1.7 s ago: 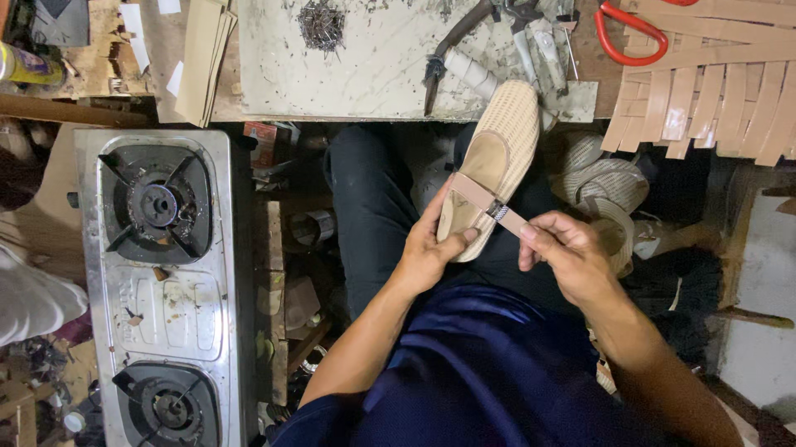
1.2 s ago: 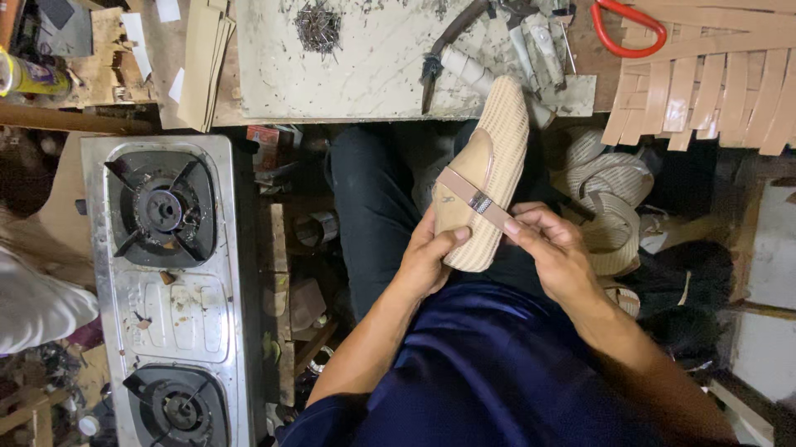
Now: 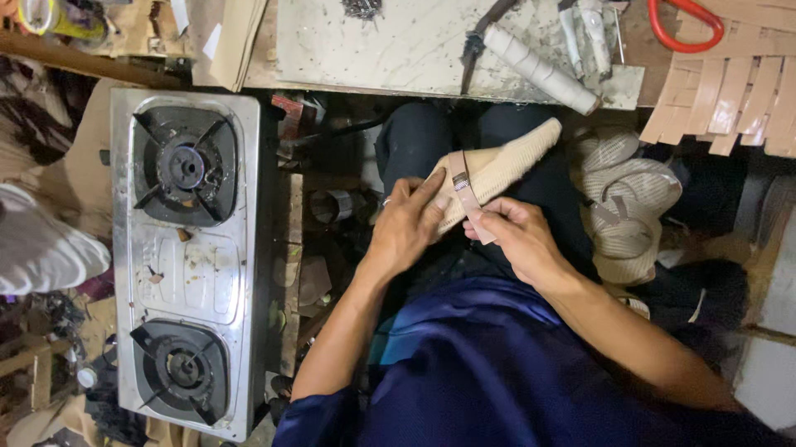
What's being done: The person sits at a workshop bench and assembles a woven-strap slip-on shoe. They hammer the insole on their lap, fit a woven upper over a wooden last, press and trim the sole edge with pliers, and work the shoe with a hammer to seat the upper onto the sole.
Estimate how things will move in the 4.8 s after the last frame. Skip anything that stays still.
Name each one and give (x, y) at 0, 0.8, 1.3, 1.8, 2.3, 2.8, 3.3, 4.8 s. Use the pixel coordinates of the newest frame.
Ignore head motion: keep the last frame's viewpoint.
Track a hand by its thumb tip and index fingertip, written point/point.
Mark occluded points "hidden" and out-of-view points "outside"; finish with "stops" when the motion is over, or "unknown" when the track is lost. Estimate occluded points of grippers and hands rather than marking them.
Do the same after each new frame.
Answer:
beige woven shoe on a last: (488, 174) (488, 148) (489, 141) (486, 140) (485, 144) (459, 176) (431, 188) (479, 152)
left hand: (444, 211)/(438, 179) (439, 200)/(452, 155) (433, 186)/(447, 143) (432, 182)/(443, 138) (431, 179)/(444, 141) (407, 200)/(415, 173) (391, 208)/(400, 181) (432, 173)/(438, 145)
right hand: (477, 212)/(468, 215) (461, 181)/(455, 185) (453, 170)/(454, 182) (455, 169)/(461, 184) (451, 173)/(465, 185) (586, 204)/(582, 214) (538, 240)/(537, 225) (686, 56)/(703, 33)

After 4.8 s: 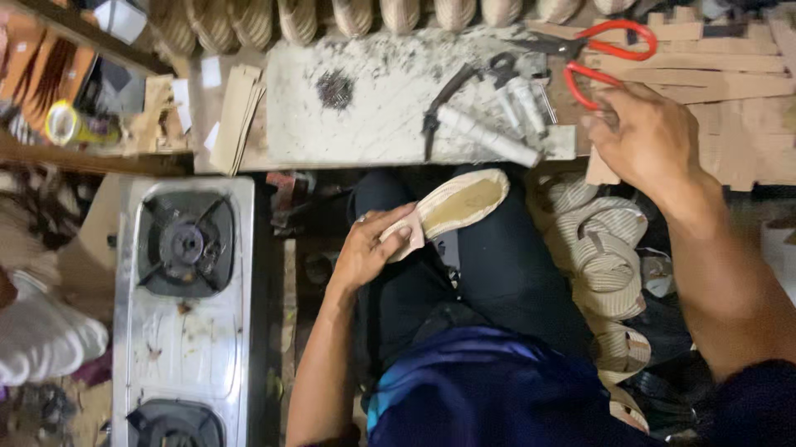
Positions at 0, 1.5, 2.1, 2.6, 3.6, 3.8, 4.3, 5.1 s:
beige woven shoe on a last: (445, 210) (436, 192) (434, 191) (434, 189) (427, 174) (413, 165) (390, 159) (378, 179)
hammer with white wrapped handle: (470, 129) (470, 228) (443, 220) (463, 205) (455, 111) stops
red-handled scissors: (585, 52) (585, 52) (585, 52) (585, 52) (585, 52) (575, 75) (544, 156) (500, 268)
left hand: (405, 233)/(409, 207) (400, 222)/(395, 186) (410, 233)/(388, 191) (409, 234)/(389, 192) (405, 219)/(388, 176) (395, 204)/(372, 163) (391, 194)/(364, 152) (377, 184)/(364, 156)
right hand: (599, 117)/(609, 99) (468, 249)/(472, 227) (448, 246)/(456, 221) (459, 229)/(466, 210) unknown

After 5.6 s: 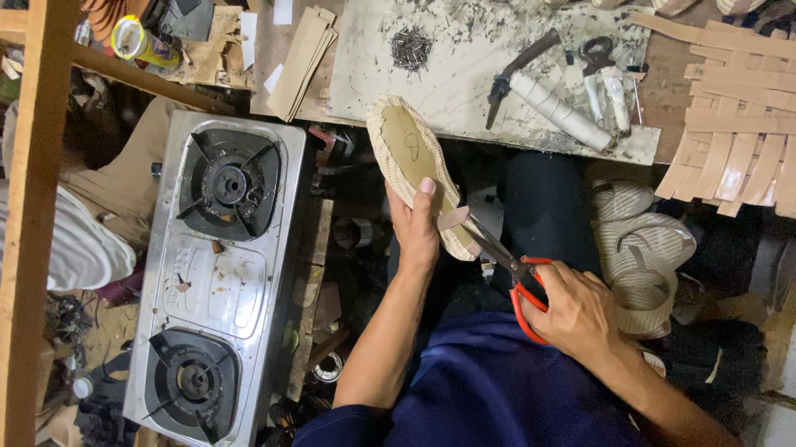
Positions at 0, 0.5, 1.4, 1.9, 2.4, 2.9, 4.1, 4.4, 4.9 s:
beige woven shoe on a last: (418, 174) (425, 187) (431, 201) (445, 207) (506, 214) (488, 208) (500, 202) (494, 186) (489, 166)
hammer with white wrapped handle: (542, 99) (542, 99) (542, 99) (542, 99) (542, 99) (542, 99) (601, 224) (595, 211) (600, 198)
red-handled scissors: (517, 271) (522, 279) (519, 285) (521, 288) (640, 170) (660, 87) (671, 78) stops
left hand: (426, 185)/(405, 159) (431, 195)/(415, 171) (434, 203)/(420, 182) (447, 209)/(428, 184) (484, 253)/(488, 192) (438, 219)/(432, 197) (450, 204)/(447, 192) (430, 171)/(427, 162) (291, 68)/(275, 66)
right hand: (518, 294)/(534, 269) (521, 299)/(534, 278) (517, 303)/(533, 280) (520, 299)/(530, 285) (609, 191)/(637, 173) (627, 122)/(649, 94) (588, 240)/(608, 231) (565, 229)/(585, 214) (569, 213)/(591, 193)

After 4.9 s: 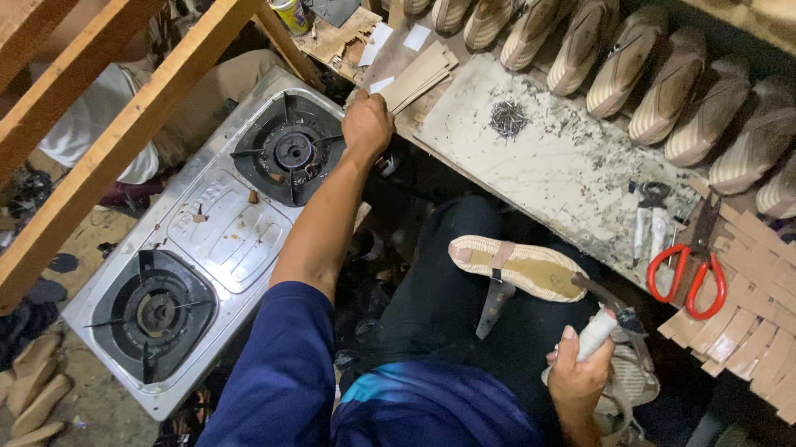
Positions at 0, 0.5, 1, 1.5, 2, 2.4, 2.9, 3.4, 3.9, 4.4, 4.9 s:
beige woven shoe on a last: (519, 268) (519, 268) (519, 268) (519, 268) (519, 268) (518, 273) (519, 279) stops
hammer with white wrapped handle: (598, 330) (603, 324) (605, 325) (601, 320) (608, 322) (637, 326) (612, 298) (604, 301) outside (611, 404) (598, 350)
tan cardboard strip: hidden hidden (319, 114) (279, 142) (473, 244) (538, 303) (520, 285) (527, 288) stops
left hand: (396, 107)/(383, 99) (397, 94)/(388, 89) (304, 129)/(291, 119) (262, 157)/(250, 153) (409, 239)/(415, 229) (443, 270)/(444, 246) (463, 257)/(475, 245) (486, 274)/(476, 250) stops
right hand: (568, 331)/(589, 322) (571, 325)/(594, 316) (572, 323)/(595, 314) (567, 320)/(598, 306) (572, 323)/(594, 311) (596, 325)/(623, 310) (576, 298)/(600, 286) (570, 299)/(593, 290) (627, 427)/(630, 404) (563, 371)/(567, 374) (579, 354)/(591, 356)

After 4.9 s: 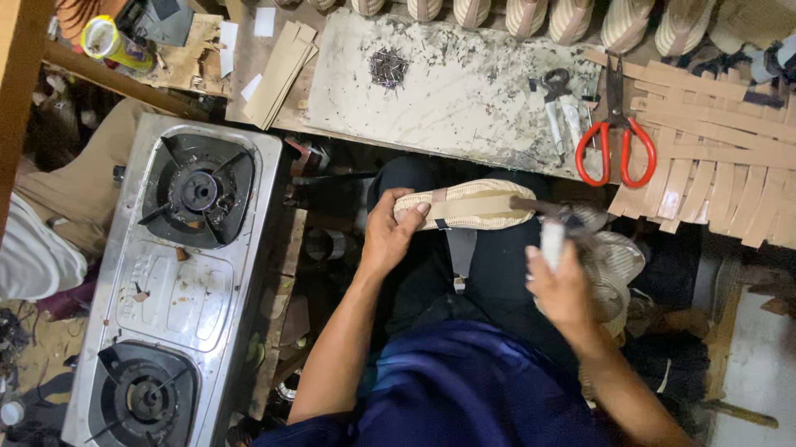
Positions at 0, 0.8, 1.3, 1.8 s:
beige woven shoe on a last: (465, 206) (470, 200) (484, 251) (466, 227)
hammer with white wrapped handle: (553, 236) (482, 250) (547, 125) (527, 113)
left hand: (423, 206)/(415, 196) (399, 193)/(412, 191) (439, 274)/(435, 229) (423, 265)/(420, 226)
right hand: (540, 247)/(554, 243) (459, 260)/(461, 242) (538, 159)/(558, 113) (541, 157)/(554, 127)

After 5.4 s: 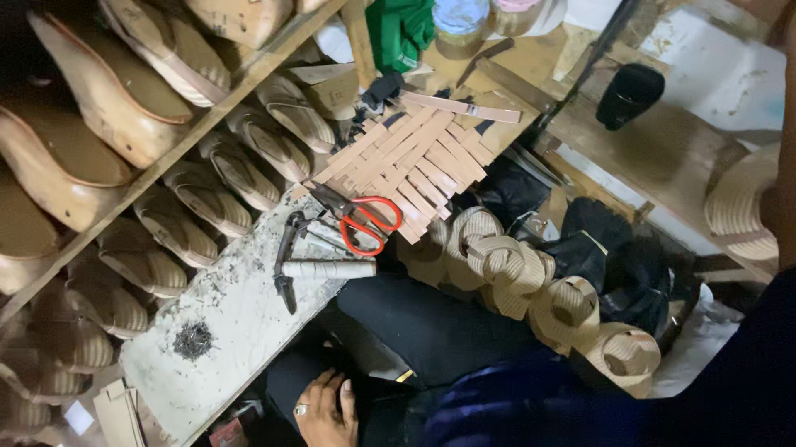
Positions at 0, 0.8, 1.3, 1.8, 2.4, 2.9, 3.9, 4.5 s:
left hand: (345, 383)/(340, 377) (344, 381)/(340, 374) (343, 375)/(341, 371) (340, 383)/(337, 379) (339, 384)/(336, 379) (370, 409)/(363, 368) (261, 342)/(227, 320) outside

